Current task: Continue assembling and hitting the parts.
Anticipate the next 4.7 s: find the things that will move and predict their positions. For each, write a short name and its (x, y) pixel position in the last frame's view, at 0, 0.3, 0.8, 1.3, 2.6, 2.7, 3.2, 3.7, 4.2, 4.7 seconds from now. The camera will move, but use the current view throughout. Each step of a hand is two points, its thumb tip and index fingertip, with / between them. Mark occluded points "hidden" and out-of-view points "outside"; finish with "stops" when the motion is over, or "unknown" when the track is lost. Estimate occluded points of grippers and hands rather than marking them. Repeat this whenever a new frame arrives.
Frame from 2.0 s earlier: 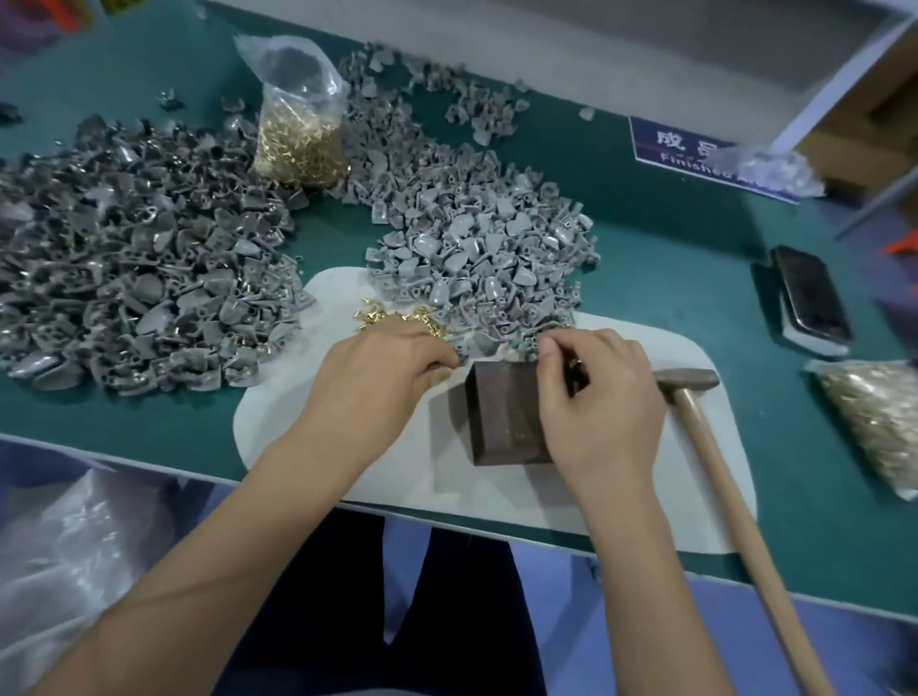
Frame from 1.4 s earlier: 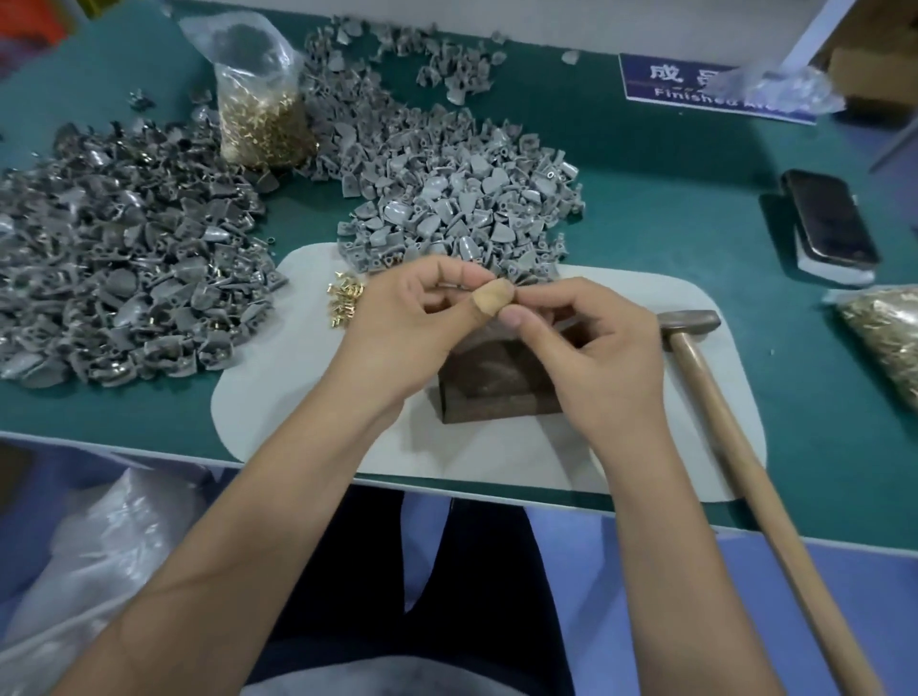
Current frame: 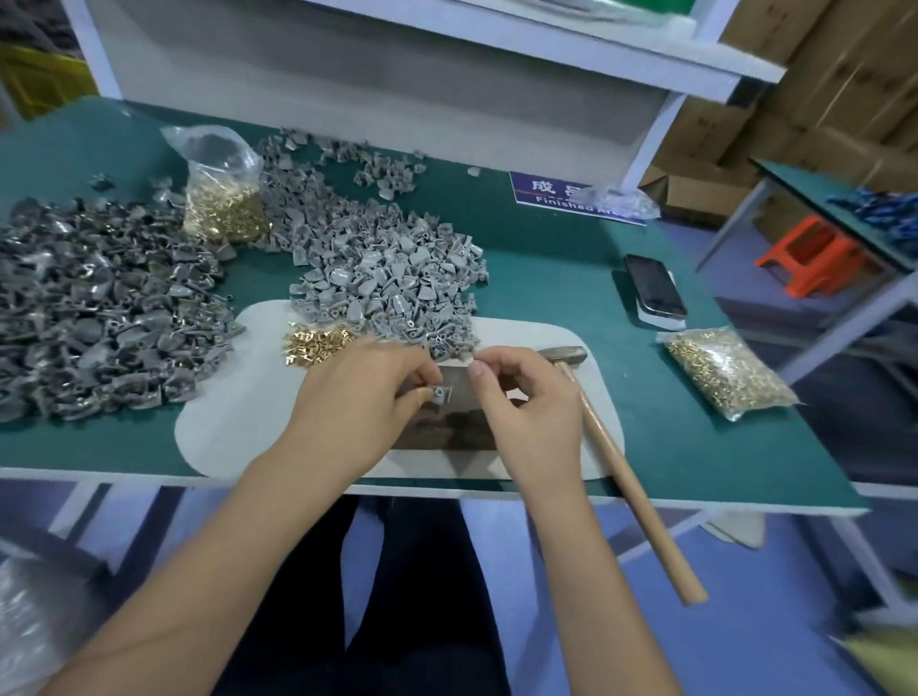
hammer with wooden handle: (600, 431) (600, 431) (600, 431) (600, 431) (600, 431) (600, 431) (581, 378) (516, 382) (509, 381) (508, 381)
right hand: (479, 369)/(475, 361) (447, 394)/(438, 391) (442, 381)/(438, 387) (440, 381)/(434, 392) (443, 396)/(431, 381) (473, 383)/(468, 363) (592, 391)/(584, 397) (518, 402)/(505, 388) (512, 406)/(494, 386) (512, 402)/(492, 371)

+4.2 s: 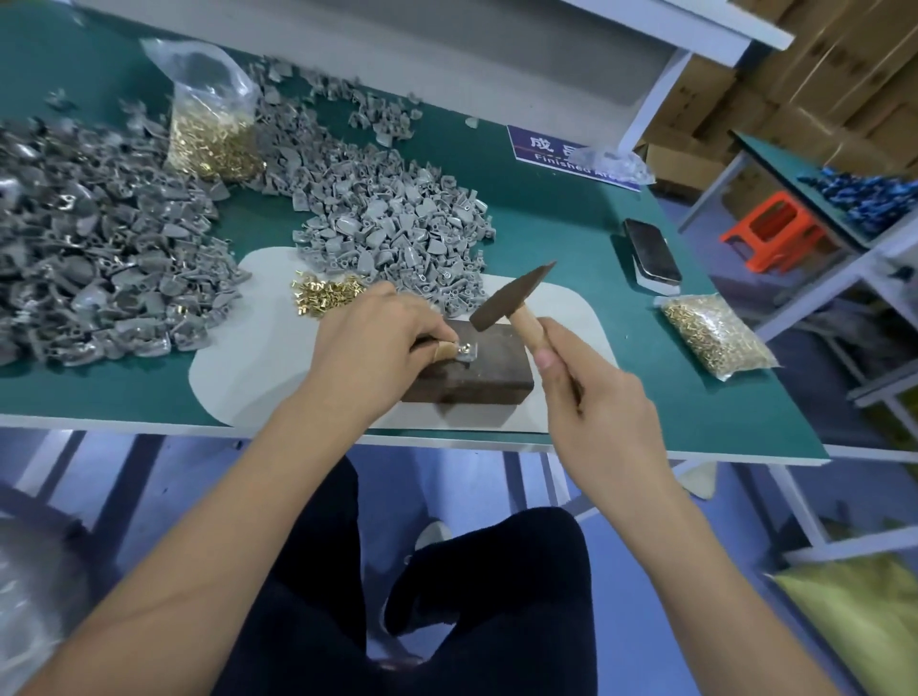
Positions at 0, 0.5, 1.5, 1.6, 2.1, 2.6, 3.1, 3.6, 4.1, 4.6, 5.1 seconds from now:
hammer with wooden handle: (532, 334) (530, 331) (519, 350) (521, 349) (521, 334) (511, 350) (527, 338) (563, 316) (524, 345) (524, 353) (583, 328)
right hand: (546, 355)/(526, 337) (545, 352)/(524, 322) (538, 368)/(520, 319) (537, 369)/(515, 325) (542, 347)/(520, 300) (528, 369)/(509, 321) (543, 358)/(534, 309) (579, 342)/(568, 291) (542, 365)/(524, 315) (540, 373)/(521, 328) (594, 358)/(586, 319)

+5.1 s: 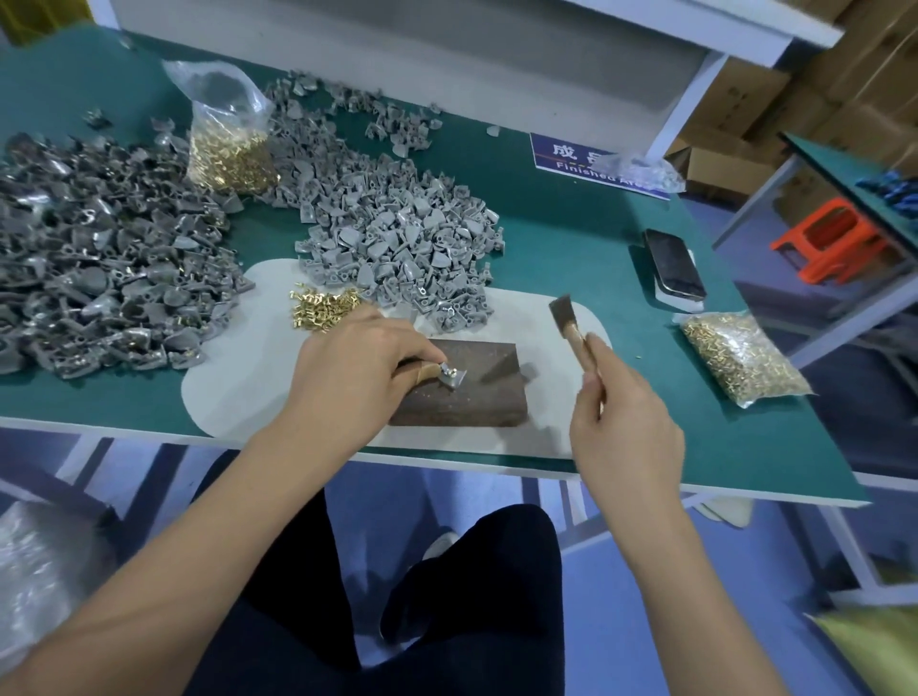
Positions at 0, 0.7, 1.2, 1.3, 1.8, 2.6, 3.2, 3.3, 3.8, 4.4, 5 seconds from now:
hammer with wooden handle: (581, 350) (594, 403) stops
small gray clip part: (452, 376) (253, 338) (146, 314) hidden hidden hidden hidden hidden hidden hidden hidden
small gray clip part: hidden hidden hidden hidden hidden hidden hidden hidden hidden (438, 304) (451, 366)
tiny brass rivet: hidden hidden hidden hidden hidden hidden (416, 287) (425, 286) (465, 280) (474, 279) hidden
left hand: (443, 366)/(441, 362) (234, 355)/(233, 354) (123, 320)/(109, 320) (132, 319)/(127, 320) (338, 357)/(334, 338) (347, 330)/(342, 334) (405, 285)/(416, 302) (407, 284)/(413, 297) (414, 307)/(408, 303) (429, 300)/(443, 280) (426, 376)/(455, 340)
right hand: (592, 381)/(587, 339) (278, 346)/(280, 327) (170, 296)/(168, 283) (230, 273)/(224, 264) (393, 308)/(397, 319) (413, 292)/(404, 301) (424, 291)/(419, 281) (454, 280)/(448, 275) (474, 287)/(470, 275) (478, 287)/(481, 276) (504, 376)/(501, 369)

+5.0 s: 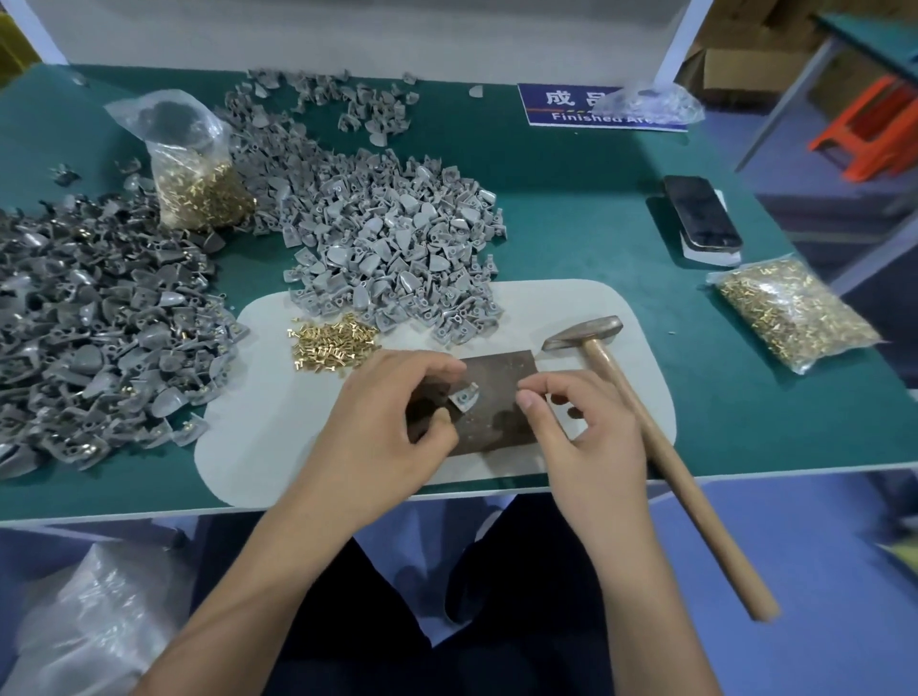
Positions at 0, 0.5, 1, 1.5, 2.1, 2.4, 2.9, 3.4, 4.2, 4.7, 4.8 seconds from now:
hammer with wooden handle: (641, 416) (641, 416) (641, 416) (641, 416) (641, 416) (641, 416) (609, 370) (567, 368) (534, 367) (527, 371) (513, 383)
left hand: (438, 413)/(463, 368) (455, 393)/(486, 365) (445, 399)/(450, 385) (439, 399)/(450, 396) (442, 403)/(451, 396) (444, 399)/(452, 397) (440, 400)/(446, 397) (448, 393)/(453, 388) stops
right hand: (523, 396)/(519, 392) (529, 395)/(524, 393) (463, 386)/(457, 385) (459, 392)/(451, 398) (460, 390)/(449, 400) (461, 395)/(448, 401) (604, 356)/(621, 345) (577, 378)/(564, 386) (547, 382)/(527, 355) (544, 384)/(525, 357) (532, 393)/(512, 364)

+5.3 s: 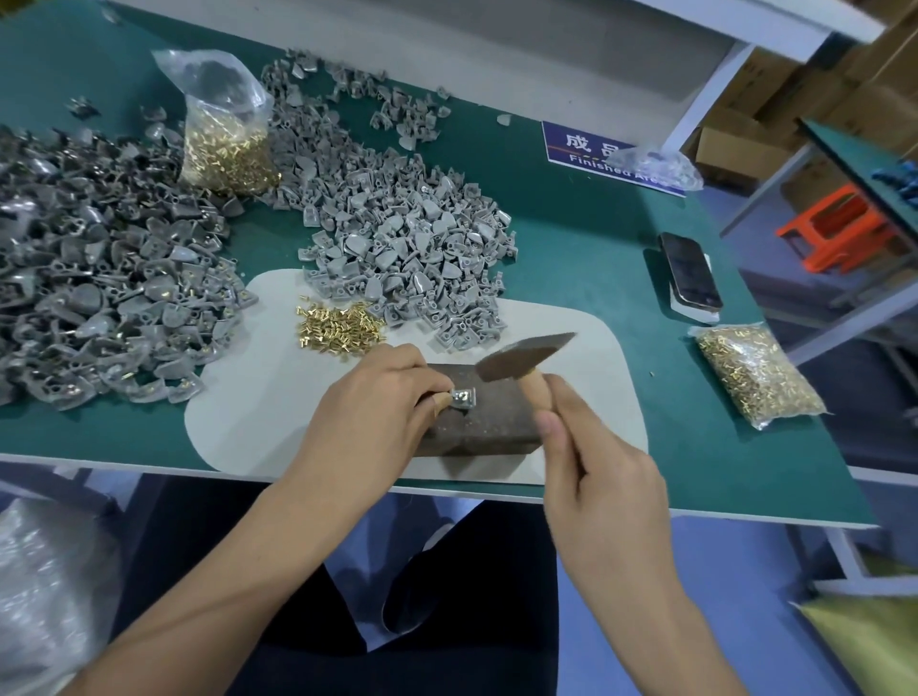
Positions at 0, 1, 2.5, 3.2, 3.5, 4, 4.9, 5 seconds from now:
hammer with wooden handle: (539, 397) (515, 396) (533, 398) (512, 409) (510, 409) (511, 410) (558, 398) (603, 385)
right hand: (549, 412)/(535, 377) (522, 408)/(517, 405) (552, 419)/(539, 365) (533, 432)/(523, 377) (529, 432)/(519, 377) (532, 434)/(519, 380) (571, 421)/(569, 369) (609, 412)/(612, 359)

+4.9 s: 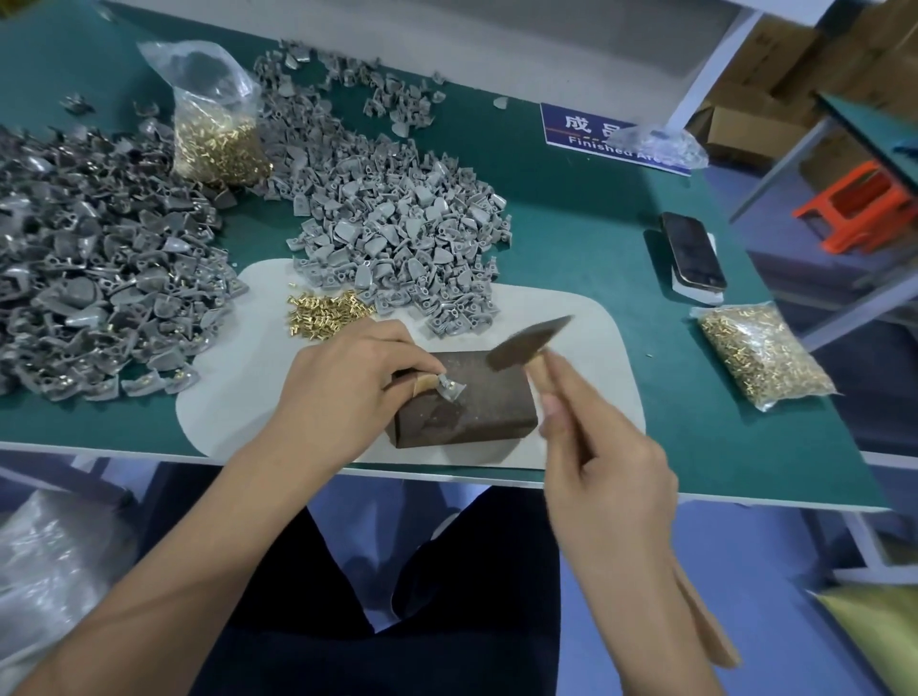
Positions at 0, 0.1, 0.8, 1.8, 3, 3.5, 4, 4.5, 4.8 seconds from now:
hammer with wooden handle: (544, 379) (593, 366) (604, 419) stops
small gray clip part: (450, 389) (451, 388) (332, 362) hidden hidden hidden hidden hidden hidden
small gray clip part: hidden hidden hidden hidden (360, 281) (317, 329) (406, 389) (424, 402) (424, 402)
tiny brass rivet: hidden hidden hidden hidden hidden (374, 336) (394, 361) (420, 393) (420, 393)
left hand: (440, 378)/(443, 371) (438, 377)/(443, 371) (320, 377)/(320, 371) (220, 390)/(223, 386) (347, 288)/(354, 279) (308, 335)/(308, 322) (390, 389)/(395, 381) (415, 398)/(420, 392) (415, 398)/(421, 391)
right hand: (555, 400)/(552, 347) (597, 392)/(600, 338) (350, 367)/(341, 345) (317, 311)/(305, 296) (443, 321)/(436, 321) (393, 331)/(388, 335) (416, 369)/(408, 371) (434, 395)/(426, 400) (428, 392)/(426, 395)

